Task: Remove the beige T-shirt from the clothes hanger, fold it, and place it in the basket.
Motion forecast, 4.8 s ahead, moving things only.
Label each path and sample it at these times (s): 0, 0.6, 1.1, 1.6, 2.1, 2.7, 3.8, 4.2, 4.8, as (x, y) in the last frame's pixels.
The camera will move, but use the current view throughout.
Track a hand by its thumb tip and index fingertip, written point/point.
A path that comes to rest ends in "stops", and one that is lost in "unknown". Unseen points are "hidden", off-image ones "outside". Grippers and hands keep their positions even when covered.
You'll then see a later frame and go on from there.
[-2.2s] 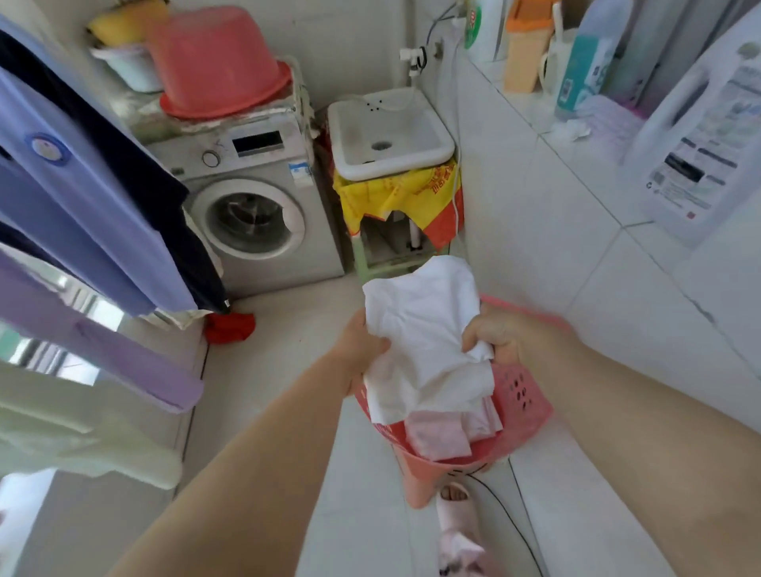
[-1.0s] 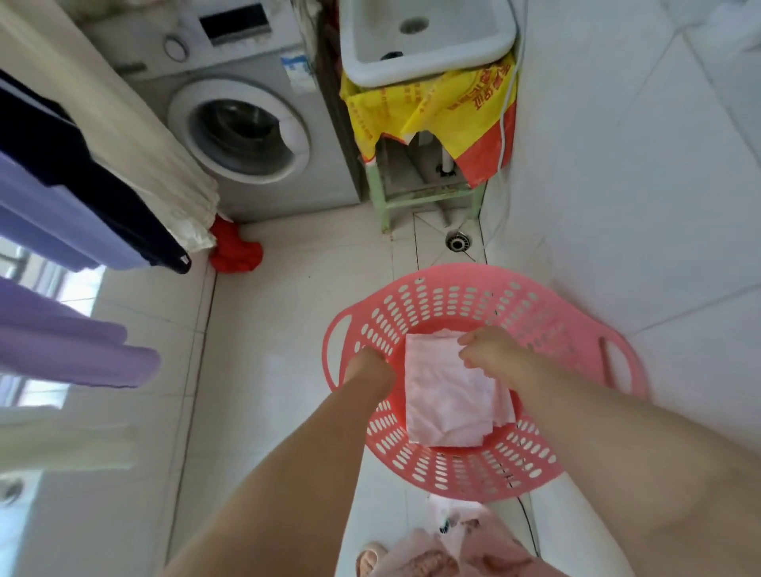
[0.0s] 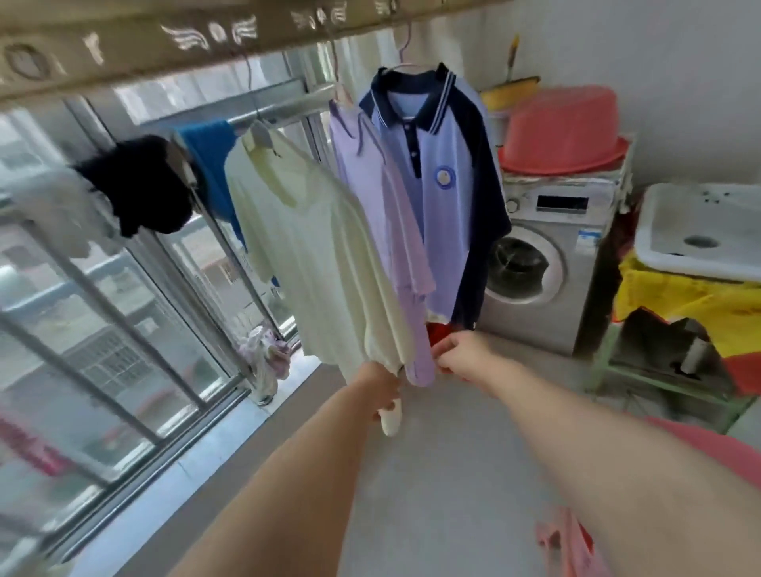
beige T-shirt: (321, 262) (319, 280) (314, 270) (344, 334) (342, 395) (332, 407) (327, 430) (322, 424) (484, 343)
cream hanger with metal hook: (260, 134) (248, 133) (247, 115) (240, 230) (220, 288) (255, 294) (47, 435) (116, 423) (116, 423)
left hand: (393, 382)/(394, 383) (241, 213)/(259, 211) (210, 196)/(226, 191) (276, 215)/(276, 232) (261, 264)/(258, 281) (220, 273)/(230, 278) (63, 408)/(77, 434) (220, 424)/(221, 433) (418, 353)/(427, 359)
right hand: (439, 361)/(431, 357) (309, 169)/(317, 150) (294, 171)/(305, 165) (321, 245)/(314, 239) (325, 276)/(332, 256) (352, 295)/(343, 306) (275, 333)/(286, 342) (283, 312)/(289, 314) (468, 221)/(469, 228)

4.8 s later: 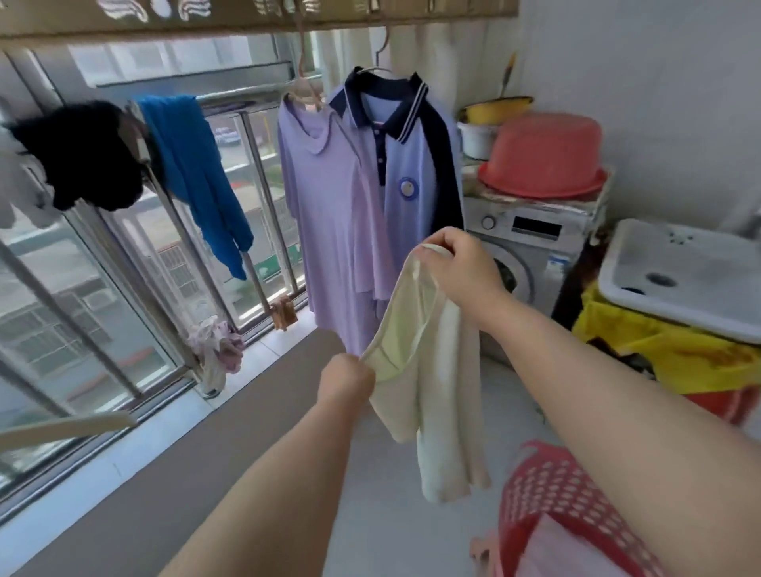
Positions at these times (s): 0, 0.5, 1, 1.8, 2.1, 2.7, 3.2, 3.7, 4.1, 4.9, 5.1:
beige T-shirt: (430, 369) (493, 338) (531, 334) (518, 347) (557, 324) (522, 481) (505, 495) (474, 475) (463, 478) (494, 456) (490, 442)
left hand: (360, 374)/(367, 382) (433, 221)/(433, 226) (446, 213)/(436, 220) (468, 198)/(453, 197) (488, 96)/(485, 117) (649, 320)/(636, 329) (592, 340)/(609, 334) (612, 377)/(595, 319) (552, 310)/(566, 330) (556, 255)/(511, 268) (553, 235)/(504, 248)
right hand: (419, 247)/(420, 255) (629, 227)/(623, 238) (657, 224)/(674, 256) outside outside (668, 297)/(635, 305) (629, 305)/(585, 309) (638, 272)/(543, 280) (490, 323)/(522, 281) (564, 418)/(581, 365) (605, 424)/(625, 379)

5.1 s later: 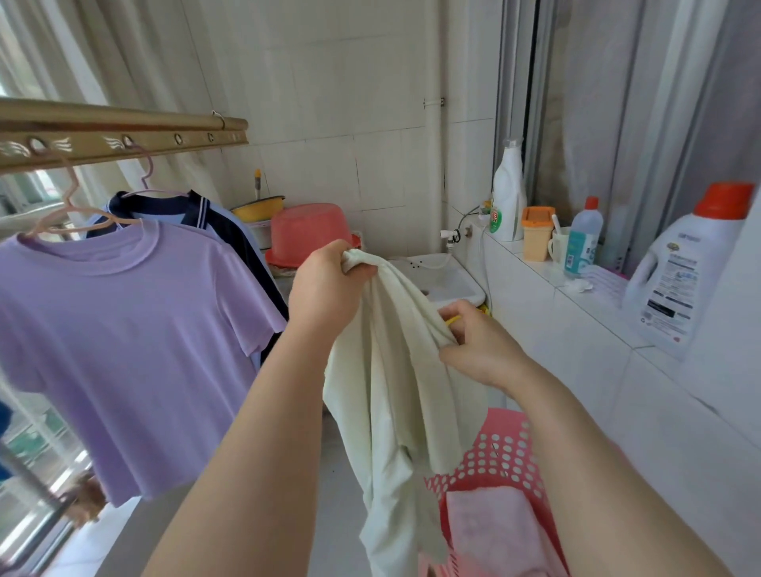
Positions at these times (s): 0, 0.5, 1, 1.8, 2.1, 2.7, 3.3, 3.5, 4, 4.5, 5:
beige T-shirt: (395, 399) (383, 404) (398, 386) (473, 251) (502, 355) outside outside outside (535, 542) (506, 490) (481, 433)
left hand: (368, 261)/(349, 274) (379, 251)/(365, 257) (382, 221)/(367, 230) (434, 155)/(413, 163) (484, 310)/(479, 306) outside outside (502, 556)/(495, 538) (532, 560)/(481, 550) (434, 445)/(442, 436) (488, 384)/(457, 333)
right hand: (439, 349)/(434, 323) (391, 351)/(416, 344) (431, 349)/(435, 362) (611, 216)/(594, 200) (660, 361)/(634, 338) outside outside outside (547, 500)/(538, 512) (529, 461)/(509, 441) (460, 357)/(457, 342)

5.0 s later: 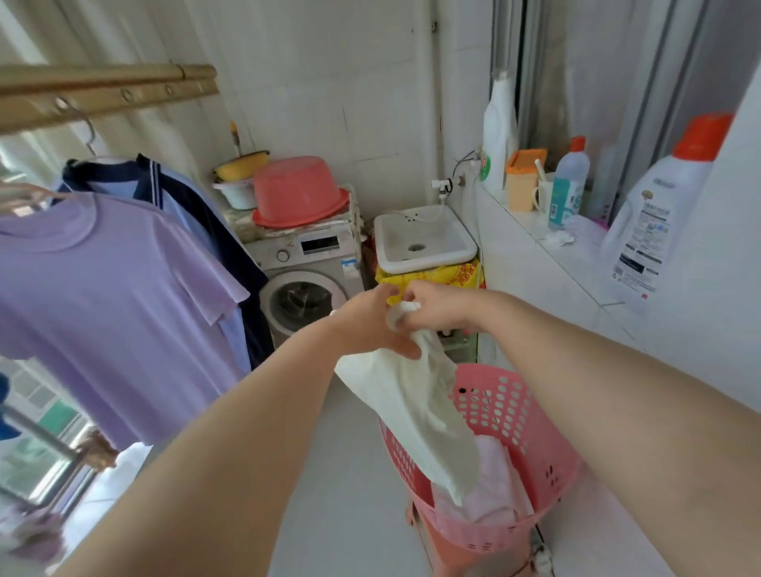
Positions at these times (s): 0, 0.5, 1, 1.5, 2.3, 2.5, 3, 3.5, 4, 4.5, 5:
beige T-shirt: (414, 399) (395, 374) (402, 310) (413, 304) (450, 264) (445, 260) (432, 335) (413, 329) (385, 312) (402, 363) (397, 463)
left hand: (421, 352)/(401, 298) (405, 258)/(408, 269) (377, 286)/(368, 263) (381, 331)/(385, 299) (353, 296)/(353, 302) (336, 281)/(340, 293) (423, 256)/(428, 265) (383, 235)/(375, 234) (322, 251)/(329, 257) (335, 328)/(348, 328) (345, 436)/(362, 406)
right hand: (393, 325)/(397, 308) (360, 228)/(381, 263) (374, 251)/(357, 225) (356, 211)/(370, 209) (448, 170)/(455, 164) (477, 194)/(489, 189) (414, 250)/(417, 259) (411, 261)/(404, 255) (415, 267)/(403, 264) (407, 271)/(387, 286) (392, 446)/(393, 429)

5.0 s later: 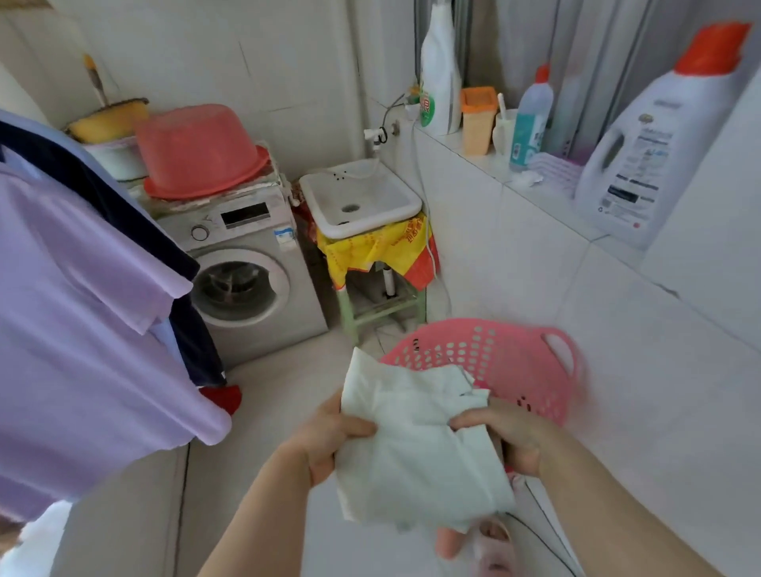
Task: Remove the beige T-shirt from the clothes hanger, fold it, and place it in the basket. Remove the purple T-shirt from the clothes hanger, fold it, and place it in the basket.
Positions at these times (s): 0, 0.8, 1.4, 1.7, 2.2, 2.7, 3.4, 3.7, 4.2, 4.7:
beige T-shirt: (416, 443) (458, 385) (459, 408) stops
purple T-shirt: (77, 345) (77, 345) (77, 345) (77, 345) (77, 345) (77, 345) outside outside outside (2, 419)
left hand: (380, 437)/(381, 396) (431, 376)/(422, 350) (415, 369)/(412, 365) (372, 382)/(368, 382) (177, 397)/(179, 386) outside outside outside outside outside
right hand: (446, 436)/(433, 414) (499, 375)/(487, 353) (472, 353)/(462, 352) (415, 362)/(405, 366) (240, 367)/(226, 366) outside outside outside outside outside

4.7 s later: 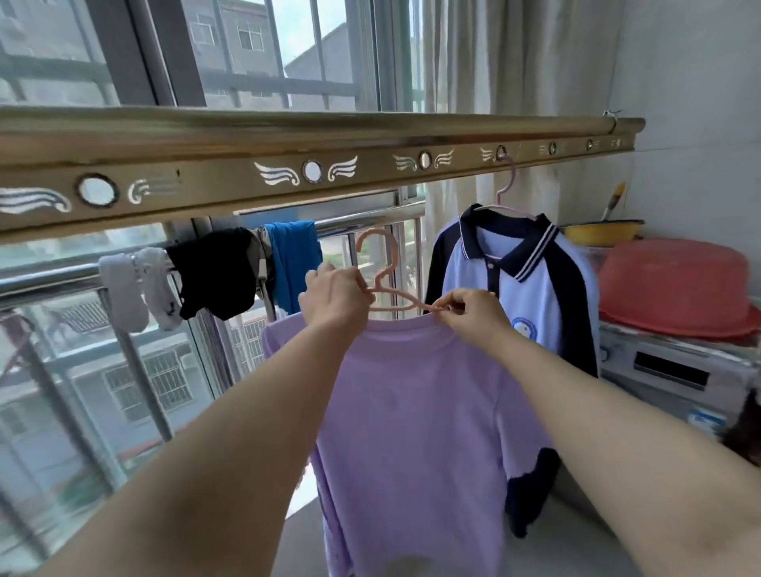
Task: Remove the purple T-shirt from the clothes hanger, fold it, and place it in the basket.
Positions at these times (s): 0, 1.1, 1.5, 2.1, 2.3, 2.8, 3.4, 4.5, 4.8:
purple T-shirt: (410, 434) (343, 530) (325, 568) outside outside outside (515, 540) outside outside
peach plastic hanger: (388, 295) (168, 361) (22, 476) outside outside outside hidden hidden hidden
left hand: (369, 287)/(364, 285) (121, 381)/(137, 379) outside/(11, 497) outside outside outside/(323, 569) (429, 362)/(425, 379) (664, 436)/(709, 536) (718, 520)/(681, 432)
right hand: (435, 310)/(431, 307) (294, 418)/(293, 428) (257, 456)/(250, 470) (215, 520)/(210, 542) (218, 551)/(238, 567) (391, 507)/(380, 502) (693, 459)/(730, 493) (666, 452)/(631, 461) outside/(637, 528)

